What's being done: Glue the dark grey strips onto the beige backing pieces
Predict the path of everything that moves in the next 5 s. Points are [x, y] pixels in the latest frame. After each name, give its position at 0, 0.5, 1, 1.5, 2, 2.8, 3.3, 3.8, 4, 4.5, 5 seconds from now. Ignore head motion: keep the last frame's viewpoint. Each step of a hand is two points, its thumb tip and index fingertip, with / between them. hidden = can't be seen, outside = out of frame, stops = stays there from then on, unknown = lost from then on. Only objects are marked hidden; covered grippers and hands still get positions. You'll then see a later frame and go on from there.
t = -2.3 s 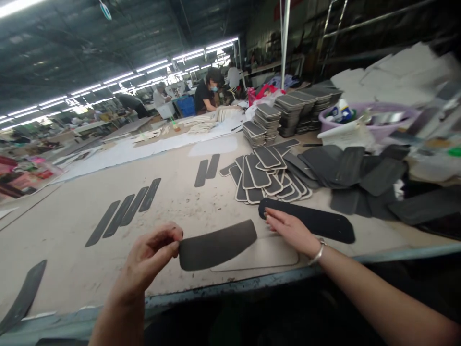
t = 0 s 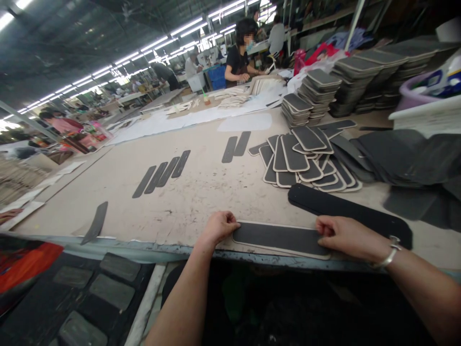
left hand: [239, 226]/[235, 225] [236, 229]/[238, 222] [238, 227]/[238, 222] [237, 227]/[237, 222] [235, 225]/[236, 223] [235, 230]/[236, 223] [237, 229]/[238, 224] [236, 229]/[237, 224] [236, 229]/[237, 223] [234, 229]/[235, 223] [230, 219]/[231, 216]
right hand: [323, 241]/[323, 238] [321, 239]/[318, 230] [326, 234]/[320, 225] [331, 237]/[317, 225] [326, 236]/[314, 224] [324, 235]/[315, 222] [326, 237]/[320, 223] [324, 237]/[328, 226] [331, 234]/[337, 232] [246, 263]/[246, 228] [301, 259]/[305, 230]

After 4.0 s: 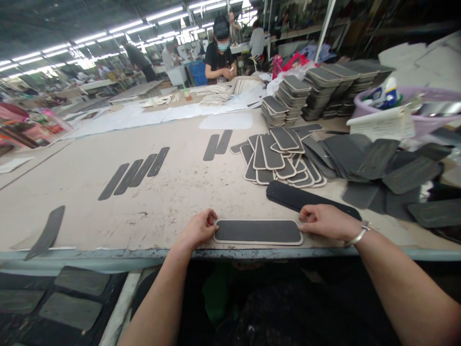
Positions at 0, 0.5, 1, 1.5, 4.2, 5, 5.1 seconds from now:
dark grey strip: [258, 231] [261, 229] [262, 226] [266, 226] [288, 136] stops
beige backing piece with black reverse: [313, 201] [313, 201] [313, 201] [313, 201] [259, 207] [252, 228] [252, 228]
left hand: [216, 227]/[217, 221] [215, 227]/[215, 221] [209, 218]/[211, 214] [247, 255]/[239, 222] [203, 192]/[206, 192] [210, 161]/[212, 163] [210, 160]/[211, 161]
right hand: [301, 226]/[306, 223] [225, 261]/[226, 226] [276, 251]/[280, 223] [275, 254]/[278, 223] [278, 222]/[264, 209] [267, 237]/[256, 218] [267, 235]/[256, 217]

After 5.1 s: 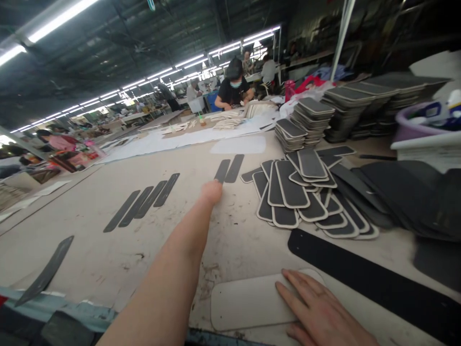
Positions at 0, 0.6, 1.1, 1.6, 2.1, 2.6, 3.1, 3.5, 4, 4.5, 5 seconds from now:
dark grey strip: [222, 172] [228, 264] [268, 341] [270, 319] [269, 317] [269, 314] [267, 313] [269, 315] [267, 317] [255, 329] [265, 323]
left hand: [219, 192]/[220, 192] [182, 265]/[184, 264] [193, 306]/[199, 307] [218, 296]/[211, 301] [217, 294]/[212, 300] [216, 297]/[212, 297] [213, 299]/[212, 298] [216, 298]/[213, 299] [216, 300]/[212, 298] [215, 303]/[214, 291] [216, 297]/[215, 290]
right hand: [295, 324]/[275, 286] [317, 266]/[307, 243] [326, 278]/[318, 279] [328, 297]/[334, 307] [324, 292]/[338, 310] [322, 292]/[334, 306] [321, 291]/[334, 305] [324, 291]/[334, 305] [324, 292]/[348, 312] [302, 305]/[295, 273] outside/[233, 307]

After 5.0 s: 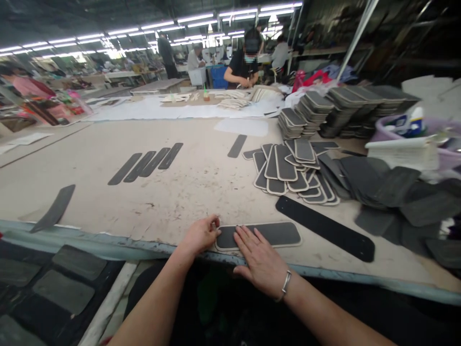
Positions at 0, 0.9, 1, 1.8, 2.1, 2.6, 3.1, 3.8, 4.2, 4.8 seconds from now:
left hand: [219, 232]/[218, 229] [225, 234]/[226, 221] [232, 250]/[236, 244] [224, 251]/[234, 250] [222, 245]/[228, 242] [222, 232]/[226, 229] [219, 230]/[222, 225] [284, 263]/[275, 227] [246, 251]/[236, 221] [238, 248]/[231, 220]
right hand: [235, 270]/[233, 236] [276, 256]/[283, 226] [277, 255]/[284, 226] [275, 254]/[284, 224] [275, 254]/[284, 225] [276, 254]/[284, 225] [239, 269]/[241, 231] [277, 254]/[282, 228] [274, 256]/[282, 226] [290, 230]/[297, 212]

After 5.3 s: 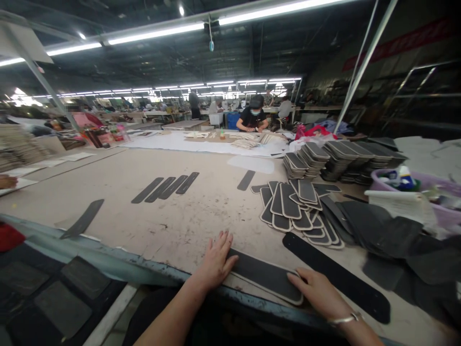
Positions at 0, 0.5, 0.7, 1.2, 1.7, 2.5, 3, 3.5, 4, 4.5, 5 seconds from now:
dark grey strip: [264, 275] [278, 197] stops
beige backing piece with black reverse: [264, 276] [278, 197] stops
dark grey strip: [246, 180] [246, 180] [246, 180] [246, 180] [246, 180] [247, 181] [254, 217] [271, 251] [269, 269] [274, 270] [274, 268]
beige backing piece with black reverse: [336, 275] [336, 275] [326, 265] [302, 248] [273, 266] stops
left hand: [235, 257]/[233, 236] [232, 239]/[229, 225] [236, 243]/[236, 234] [239, 241]/[242, 235] [242, 220]/[242, 220] [246, 189]/[244, 188] [238, 210]/[237, 210] [237, 243]/[234, 245] [232, 260]/[230, 263] [228, 263]/[231, 265] [235, 259]/[231, 265]

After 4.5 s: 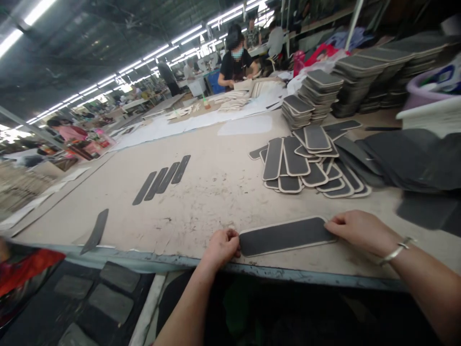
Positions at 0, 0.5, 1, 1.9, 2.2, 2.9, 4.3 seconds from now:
left hand: [236, 242]/[239, 243] [241, 236]/[239, 243] [242, 235]/[238, 242] [242, 235]/[238, 242] [239, 241]/[237, 235] [245, 243]/[249, 243] [240, 242]/[245, 238]
right hand: [325, 224]/[333, 235] [326, 224]/[334, 236] [329, 223]/[336, 235] [328, 225]/[332, 233] [327, 225]/[331, 231] [329, 224]/[331, 232] [305, 233]/[309, 208]

